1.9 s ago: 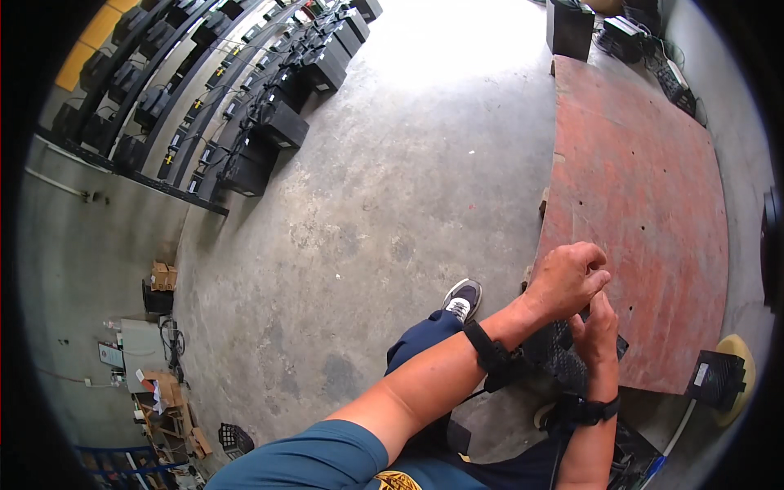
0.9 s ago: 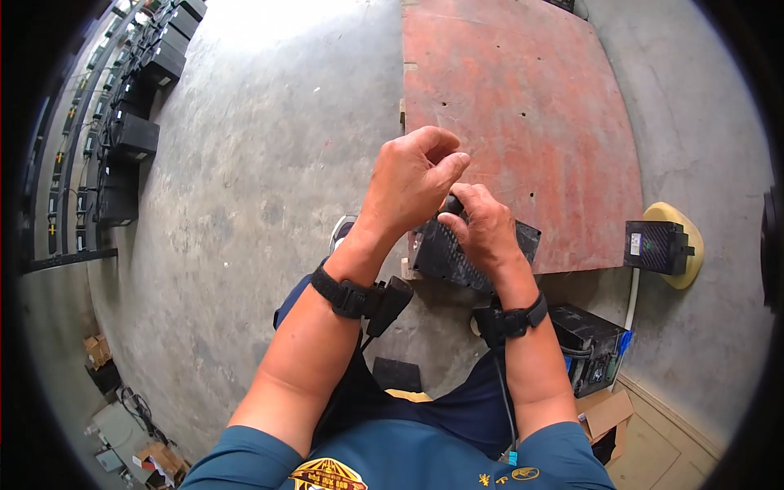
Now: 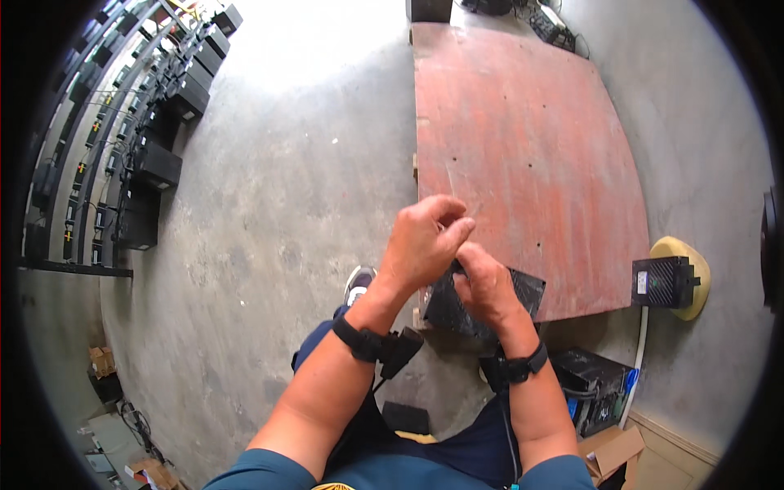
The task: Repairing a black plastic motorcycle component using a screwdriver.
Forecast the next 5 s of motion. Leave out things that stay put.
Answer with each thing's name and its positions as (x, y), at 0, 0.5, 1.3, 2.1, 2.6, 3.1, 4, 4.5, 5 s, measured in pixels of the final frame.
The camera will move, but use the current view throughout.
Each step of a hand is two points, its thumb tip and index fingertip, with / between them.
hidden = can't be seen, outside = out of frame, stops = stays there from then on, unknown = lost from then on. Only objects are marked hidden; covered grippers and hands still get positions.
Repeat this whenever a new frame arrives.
black and orange screwdriver: (457, 266) (458, 266) (465, 263) (462, 265) (464, 265) (464, 266) (444, 260) (426, 249) (430, 247)
right hand: (454, 273)/(456, 244) (453, 275)/(456, 247) (459, 273)/(465, 249) (455, 275)/(461, 257) (453, 274)/(462, 254) (455, 275)/(459, 255) (436, 270)/(448, 249) (418, 261)/(435, 243) (420, 258)/(437, 240)

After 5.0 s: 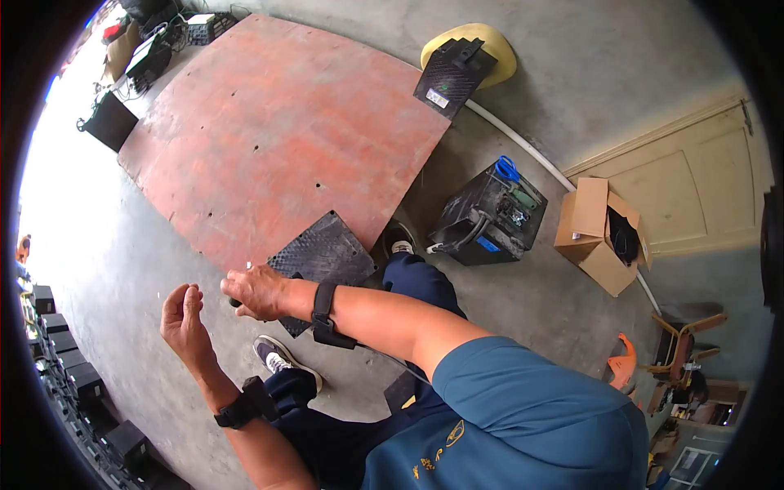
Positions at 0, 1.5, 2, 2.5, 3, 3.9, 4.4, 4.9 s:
black and orange screwdriver: (235, 300) (233, 266) (558, 216) (570, 237) (562, 231) (563, 228) (521, 191) (392, 191)
small silver screw: hidden hidden hidden hidden hidden (520, 208) (452, 179) (336, 215)
left hand: (188, 289)/(187, 285) (174, 292)/(175, 287) (192, 273)/(193, 269) (213, 284)/(213, 282) (214, 290)/(214, 289) stops
right hand: (240, 313)/(233, 291) (231, 282)/(231, 257) (582, 218)/(579, 211) (593, 247)/(593, 241) (584, 238)/(584, 232) (587, 234)/(587, 227) (565, 199)/(560, 186) (423, 178)/(419, 168)

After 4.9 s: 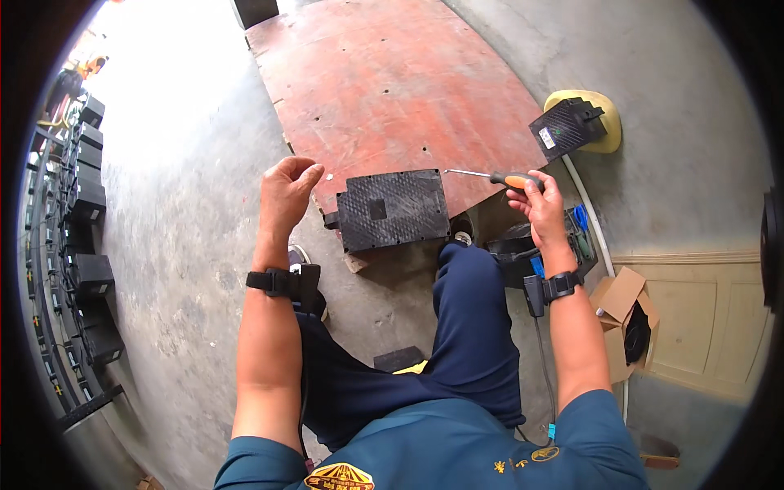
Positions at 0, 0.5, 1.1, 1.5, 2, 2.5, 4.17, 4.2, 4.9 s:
black and orange screwdriver: (500, 178) (495, 176) (490, 174) (487, 173) (482, 171) (473, 156) (481, 171) (481, 171) (456, 153)

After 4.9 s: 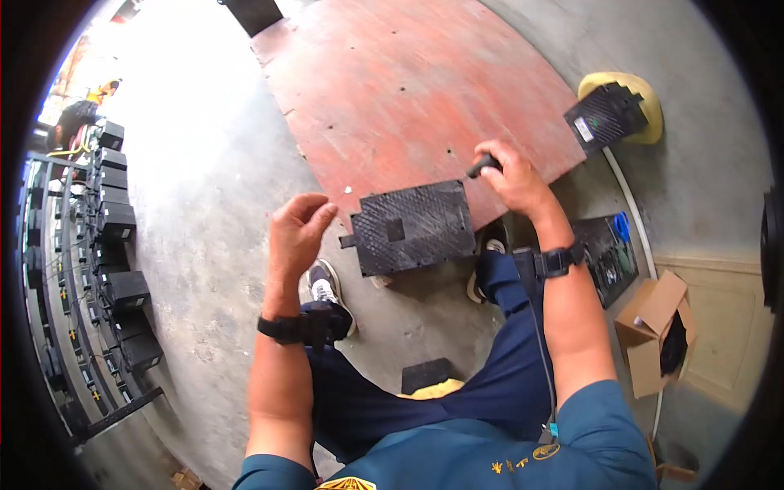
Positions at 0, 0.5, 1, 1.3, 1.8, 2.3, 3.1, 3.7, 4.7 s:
left hand: (333, 207)/(328, 202) (347, 210)/(341, 207) (364, 210)/(355, 205) (367, 210)/(358, 202) (369, 211)/(361, 206) (349, 211)/(345, 209) (332, 200)/(326, 199) (329, 200)/(324, 198) (317, 200)/(315, 196)
right hand: (490, 169)/(486, 153) (476, 166)/(482, 152) (470, 173)/(480, 156) (477, 168)/(489, 154) (477, 173)/(495, 161) (478, 173)/(478, 152) (479, 166)/(487, 154) (483, 167)/(480, 154) (473, 166)/(474, 151)

